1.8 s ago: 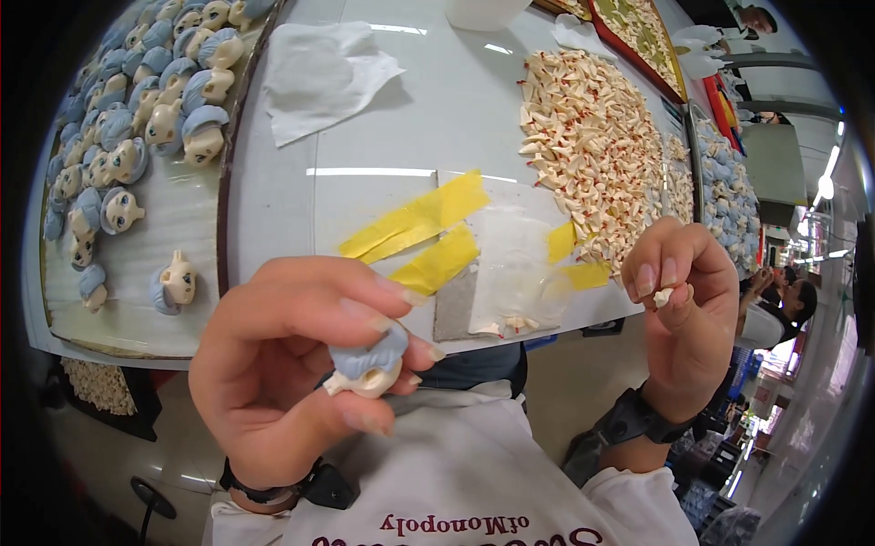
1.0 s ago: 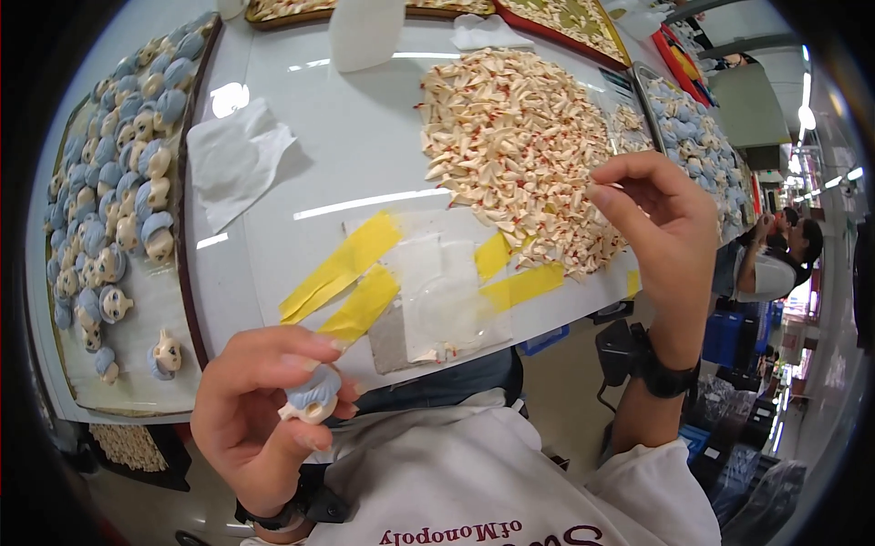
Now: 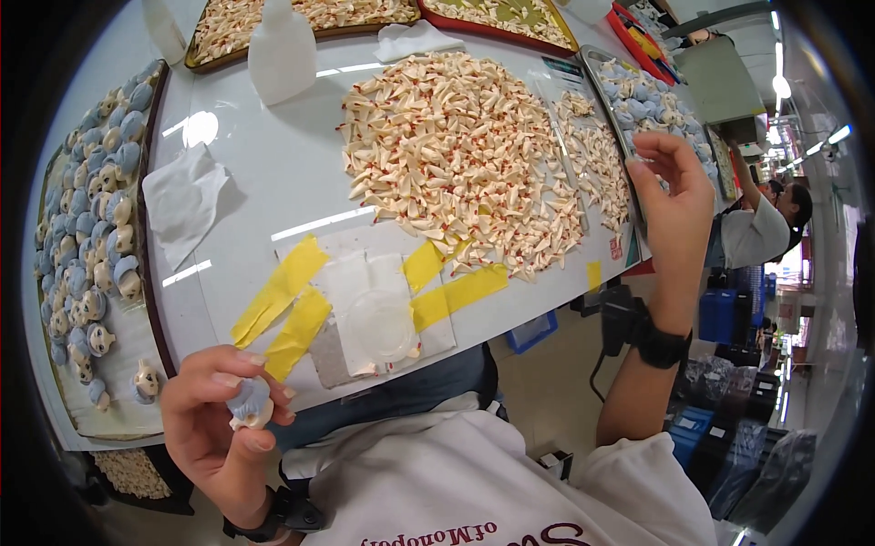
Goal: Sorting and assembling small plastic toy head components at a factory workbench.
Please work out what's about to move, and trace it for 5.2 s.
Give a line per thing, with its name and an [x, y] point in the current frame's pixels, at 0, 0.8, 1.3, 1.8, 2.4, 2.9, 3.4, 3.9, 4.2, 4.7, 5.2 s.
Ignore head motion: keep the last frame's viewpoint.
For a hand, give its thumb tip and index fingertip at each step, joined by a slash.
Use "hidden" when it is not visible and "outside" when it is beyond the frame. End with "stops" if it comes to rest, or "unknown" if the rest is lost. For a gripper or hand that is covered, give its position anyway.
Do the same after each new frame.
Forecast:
blue-haired toy head: [249, 403] [252, 401] [253, 401] [252, 406] [259, 416] [268, 419] [281, 422] [295, 434] [369, 470] [416, 493] hidden
cream toy ear with red tip: hidden hidden [655, 148] [640, 217] [582, 246] [445, 293] [402, 326] [415, 352] [407, 492] [433, 488] hidden
left hand: [263, 441]/[217, 373] [267, 432]/[221, 371] [264, 442]/[224, 372] [265, 443]/[223, 374] [283, 471]/[245, 377] [314, 482]/[255, 392] [311, 466]/[267, 396] [337, 499]/[287, 401] [393, 505]/[340, 439] [437, 490]/[406, 465] [438, 440]/[426, 423]
right hand: [638, 165]/[645, 143] [634, 158]/[632, 147] [661, 158]/[656, 150] [637, 225]/[635, 197] [590, 238]/[590, 223] [445, 300]/[467, 260] [414, 320]/[417, 301] [431, 355]/[429, 341] [399, 481]/[416, 470] [439, 459]/[451, 484] [432, 509]/[448, 329]

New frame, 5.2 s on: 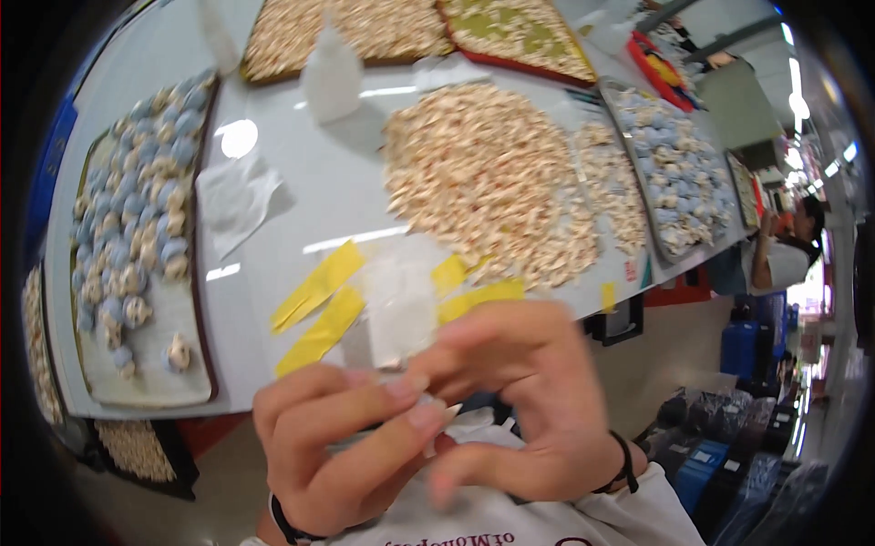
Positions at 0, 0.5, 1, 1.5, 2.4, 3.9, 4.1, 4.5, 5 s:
blue-haired toy head: hidden hidden hidden [127, 341] [211, 392] [392, 454] [395, 453] [266, 396] [325, 406]
cream toy ear with red tip: hidden hidden hidden hidden [513, 274] [401, 453] [400, 448] hidden hidden
left hand: [439, 432]/[427, 408] [129, 343]/[93, 287] [135, 345]/[117, 291] [131, 345]/[129, 312] [209, 425]/[178, 338] [391, 455]/[371, 428] [397, 450]/[376, 433] [302, 421]/[235, 378] [353, 428]/[308, 393]
right hand: [427, 494]/[449, 327] [702, 172]/[709, 144] [619, 216]/[617, 197] [642, 185]/[636, 176] [527, 274]/[525, 255] [418, 416]/[409, 443] [413, 423]/[415, 444] [545, 196]/[518, 162] [530, 167]/[519, 157]

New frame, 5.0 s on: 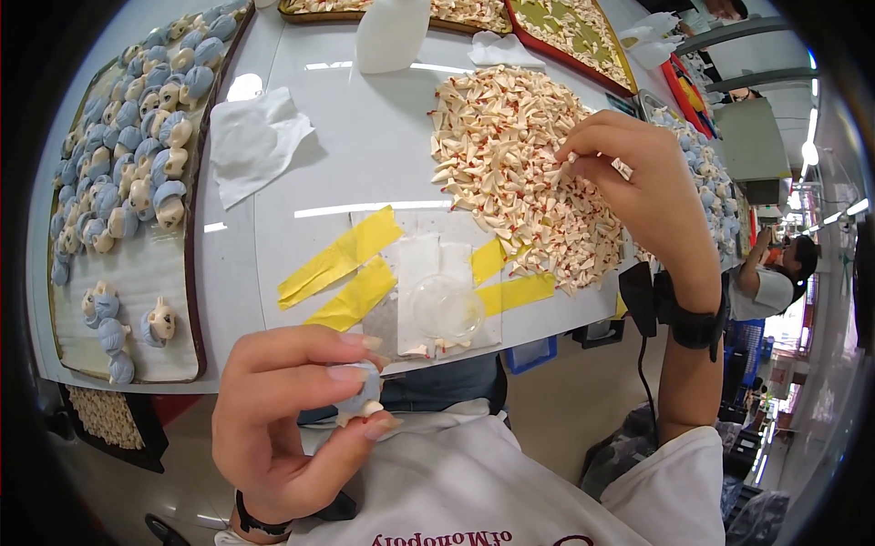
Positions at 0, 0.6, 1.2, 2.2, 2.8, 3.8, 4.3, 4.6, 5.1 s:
blue-haired toy head: [357, 390] [358, 393] [350, 393] [310, 391] [308, 408] [388, 423] [412, 422] [682, 205] hidden
cream toy ear with red tip: hidden hidden hidden hidden hidden [354, 426] [380, 421] hidden hidden
cream toy ear with red tip: [567, 164] [647, 212] [662, 265] [513, 297] [479, 304] [409, 418] hidden hidden hidden
left hand: [382, 417]/[343, 376] [377, 414]/[344, 376] [370, 417]/[335, 374] [332, 451]/[296, 375] [310, 459]/[276, 358] [423, 480]/[366, 372] [436, 469]/[313, 286] [254, 486]/[241, 398] [102, 372]/[78, 323]
right hand: [588, 165]/[580, 152] [653, 223]/[644, 205] [669, 266]/[671, 245] [540, 300]/[555, 288] [511, 318]/[503, 311] [431, 419]/[445, 420] [426, 458]/[432, 451] [677, 221]/[683, 183] [727, 191]/[722, 176]

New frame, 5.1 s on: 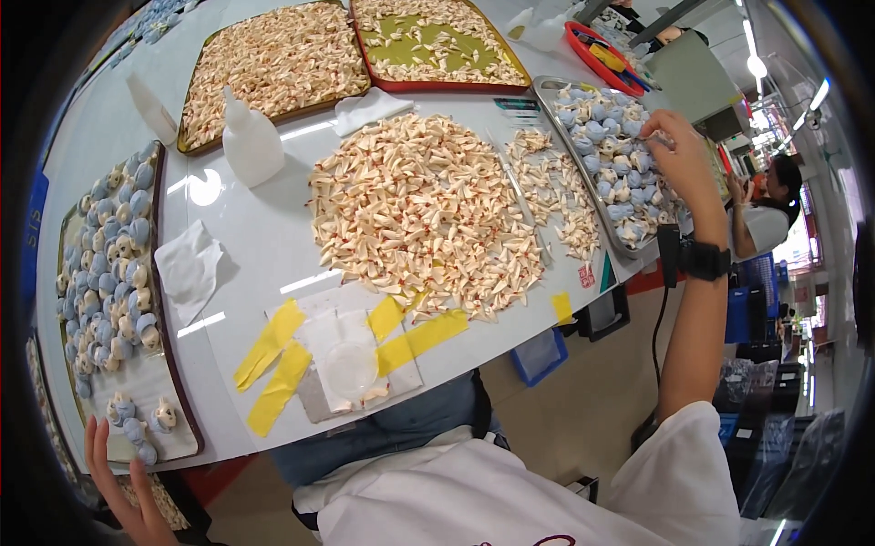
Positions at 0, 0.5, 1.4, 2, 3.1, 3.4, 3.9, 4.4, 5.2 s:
blue-haired toy head: [146, 453] [139, 434] [185, 453] [213, 449] [254, 443] [235, 458] [289, 468] [302, 454] [363, 480]
cream toy ear with red tip: hidden hidden hidden hidden [417, 333] [365, 366] [371, 380] [367, 380] [360, 494]
left hand: [131, 459]/[106, 426] [137, 432]/[125, 408] [186, 475]/[167, 435] [228, 469]/[202, 445] [246, 462]/[234, 409] [228, 495]/[224, 432] [308, 517]/[251, 455] [299, 501]/[264, 440] [360, 515]/[310, 458]
right hand: [661, 142]/[651, 129] [575, 203]/[568, 186] [574, 187]/[577, 177] [559, 204]/[561, 196] [435, 335]/[442, 314] [388, 364]/[377, 351] [392, 372]/[377, 359] [389, 367]/[376, 358] [352, 496]/[367, 482]

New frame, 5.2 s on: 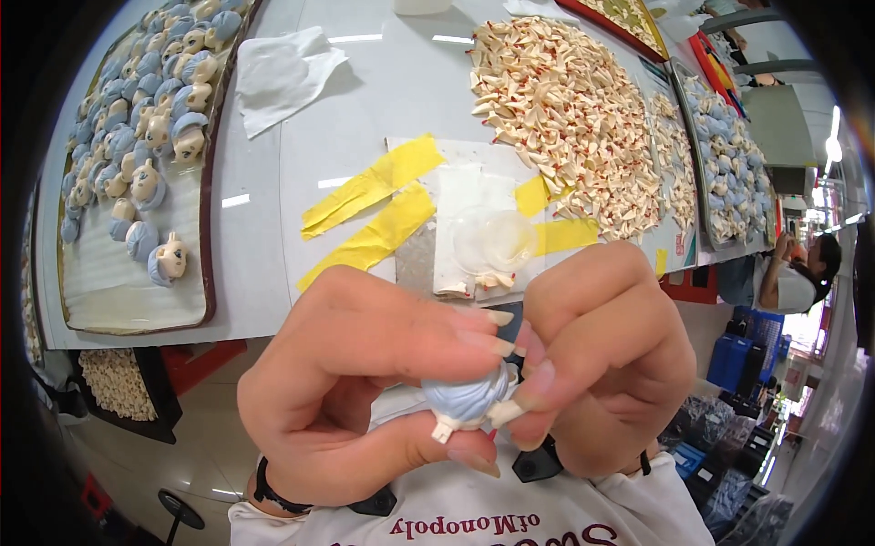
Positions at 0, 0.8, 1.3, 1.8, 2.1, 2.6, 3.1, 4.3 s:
blue-haired toy head: [466, 394] [312, 351] [328, 339] [319, 337] [306, 332] [325, 324] [343, 329] [436, 333]
cream toy ear with red tip: [505, 412] [381, 383] [323, 364] [309, 358] [297, 344] [293, 338] hidden [391, 335]
cream toy ear with red tip: hidden hidden [613, 159] [660, 134] [690, 180] [659, 211] [512, 229] [575, 275]
left hand: [483, 445]/[437, 347] [362, 380]/[282, 313] [369, 374]/[309, 297] [358, 373]/[297, 298] [351, 379]/[276, 286] [367, 371]/[303, 284] [391, 431]/[340, 350] [478, 435]/[407, 281]
right hand: [475, 415]/[539, 390] [677, 156]/[682, 117] [626, 152]/[623, 130] [672, 133]/[671, 123] [692, 194]/[705, 177] [660, 221]/[678, 204] [551, 237]/[553, 221] [581, 293]/[593, 263]

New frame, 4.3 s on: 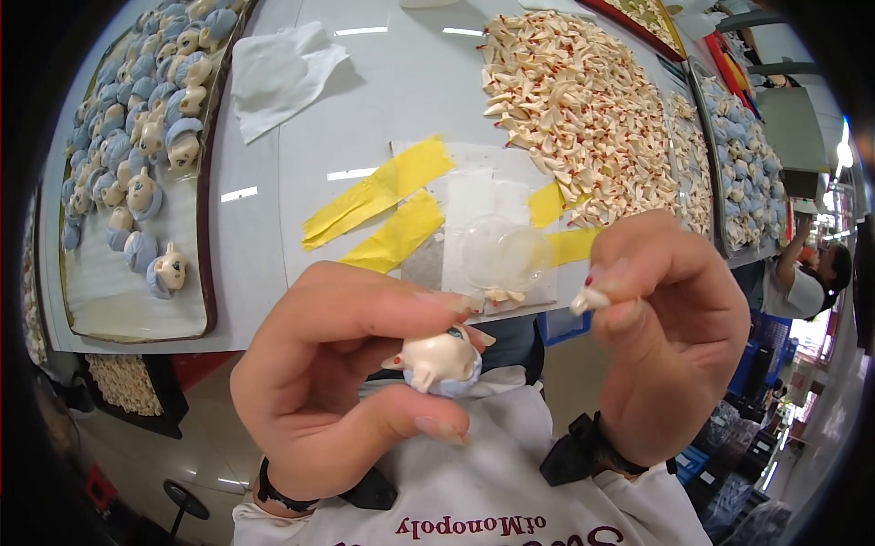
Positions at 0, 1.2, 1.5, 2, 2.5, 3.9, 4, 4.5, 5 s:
blue-haired toy head: [440, 360] [457, 387] [448, 382] [440, 380] [429, 381] [448, 394] [445, 407] [475, 409] [477, 422]
cream toy ear with red tip: [394, 362] [412, 401] [407, 398] [399, 396] [387, 397] hidden hidden hidden hidden
cream toy ear with red tip: [588, 299] [500, 383] [488, 376] [477, 377] [462, 385] [476, 391] [475, 409] [508, 418] [506, 432]
left hand: [480, 466]/[412, 300] [494, 513]/[403, 334] [493, 489]/[404, 337] [487, 489]/[395, 328] [470, 436]/[396, 332] [487, 479]/[400, 351] [496, 486]/[417, 372] [481, 495]/[456, 440] [465, 455]/[445, 403]
right hand: [594, 321]/[608, 285] [532, 352]/[537, 356] [539, 380]/[522, 361] [466, 368]/[442, 336] [508, 382]/[505, 356] [534, 350]/[521, 374] [524, 368]/[520, 392] [514, 392]/[544, 385] [561, 371]/[550, 406]

